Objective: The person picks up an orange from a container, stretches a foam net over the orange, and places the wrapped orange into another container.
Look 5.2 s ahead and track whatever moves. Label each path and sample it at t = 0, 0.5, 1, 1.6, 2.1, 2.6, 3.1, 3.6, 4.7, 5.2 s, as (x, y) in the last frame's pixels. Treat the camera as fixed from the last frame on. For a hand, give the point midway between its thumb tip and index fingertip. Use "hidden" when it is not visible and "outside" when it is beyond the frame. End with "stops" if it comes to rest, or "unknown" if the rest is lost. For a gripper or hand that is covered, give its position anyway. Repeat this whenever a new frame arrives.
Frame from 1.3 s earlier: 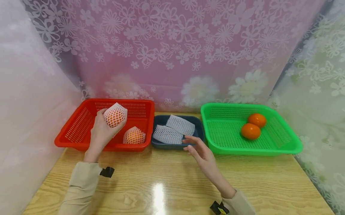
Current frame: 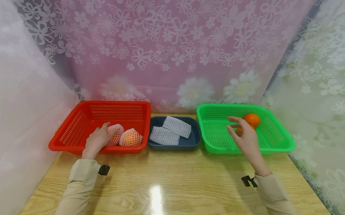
orange: (240, 130) (244, 130) (244, 131) (227, 129) (192, 140) (182, 144) (177, 158) (174, 165) stops
left hand: (118, 125) (113, 122) (118, 119) (149, 123) (183, 134) (186, 140) (182, 155) (180, 162) stops
right hand: (230, 123) (247, 127) (247, 129) (232, 125) (196, 140) (188, 145) (184, 156) (181, 162) (185, 128) (186, 126)

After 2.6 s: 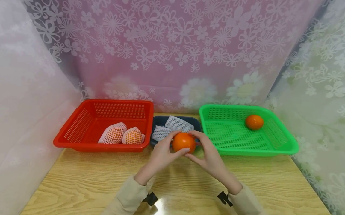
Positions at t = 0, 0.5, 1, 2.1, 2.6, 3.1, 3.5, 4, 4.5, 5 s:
orange: (184, 143) (179, 157) (175, 164) stops
white foam net: (180, 124) (180, 124) (180, 124) (177, 125) (175, 122) (175, 116) (175, 125) (177, 131) (181, 143) (181, 148)
left hand: (189, 140) (184, 155) (182, 161) (183, 162) (184, 161) (178, 147) (173, 138) (172, 135) (177, 137) (181, 142)
right hand: (190, 144) (186, 156) (183, 162) (187, 128) (188, 126) (186, 123) (183, 133) (183, 138) (186, 142) (187, 145)

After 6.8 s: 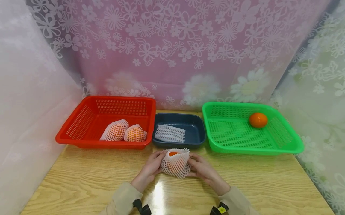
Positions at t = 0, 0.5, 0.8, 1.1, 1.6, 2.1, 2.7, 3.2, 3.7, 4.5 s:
orange: (176, 163) (177, 155) (177, 155) (178, 155) (180, 154) (179, 152) (179, 150) (187, 146) (185, 146) (132, 120)
white foam net: (176, 163) (177, 157) (177, 156) (177, 157) (179, 155) (179, 155) (179, 152) (187, 148) (186, 149) (134, 121)
left hand: (171, 152) (172, 147) (174, 144) unknown
right hand: (189, 157) (190, 147) (189, 146) (189, 145) (193, 145) (192, 147) (189, 143) (194, 142) (193, 142) (196, 143)

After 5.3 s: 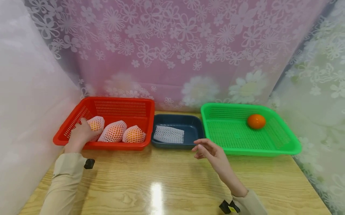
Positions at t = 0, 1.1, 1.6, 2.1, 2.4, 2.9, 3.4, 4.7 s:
orange: (256, 121) (256, 121) (256, 121) (254, 120) (251, 116) (241, 103) (215, 123) (185, 139)
left hand: (97, 126) (100, 123) (102, 122) (101, 120) (99, 118) (98, 111) (145, 116) (186, 139)
right hand: (200, 144) (253, 100) (258, 112) (256, 119) (253, 114) (244, 102) (220, 122) (193, 138)

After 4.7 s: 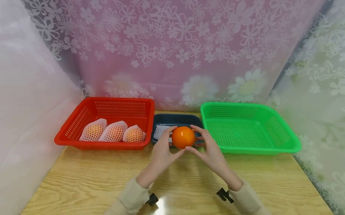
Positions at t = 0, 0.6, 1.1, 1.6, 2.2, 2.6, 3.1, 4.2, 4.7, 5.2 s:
orange: (183, 137) (179, 155) (176, 160) (174, 162) (174, 163) (175, 163) (172, 163) stops
white foam net: (161, 132) (161, 132) (161, 132) (161, 132) (161, 132) (166, 133) (170, 119) (171, 126) (177, 146) (178, 144)
left hand: (186, 138) (183, 155) (181, 159) (182, 160) (183, 160) (183, 160) (182, 154) (169, 132) (178, 137) (178, 138)
right hand: (192, 137) (186, 154) (181, 159) (181, 155) (181, 129) (180, 132) (186, 124) (180, 138) (182, 142) (186, 142)

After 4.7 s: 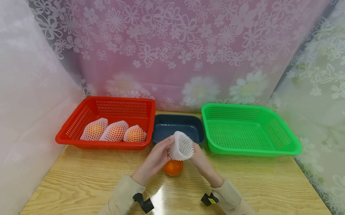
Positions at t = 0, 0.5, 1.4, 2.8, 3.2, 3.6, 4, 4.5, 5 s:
orange: (173, 165) (173, 165) (173, 163) (173, 162) (174, 160) (176, 160) (178, 150) (176, 153) (182, 147)
white foam net: (181, 146) (182, 144) (174, 161) (173, 161) (173, 160) (174, 161) (176, 151) (173, 153) (181, 146)
left hand: (179, 138) (179, 139) (170, 152) (169, 150) (169, 147) (174, 148) (173, 142) (173, 141) (178, 143)
right hand: (183, 143) (187, 142) (187, 155) (184, 152) (183, 151) (184, 150) (190, 143) (185, 147) (192, 140)

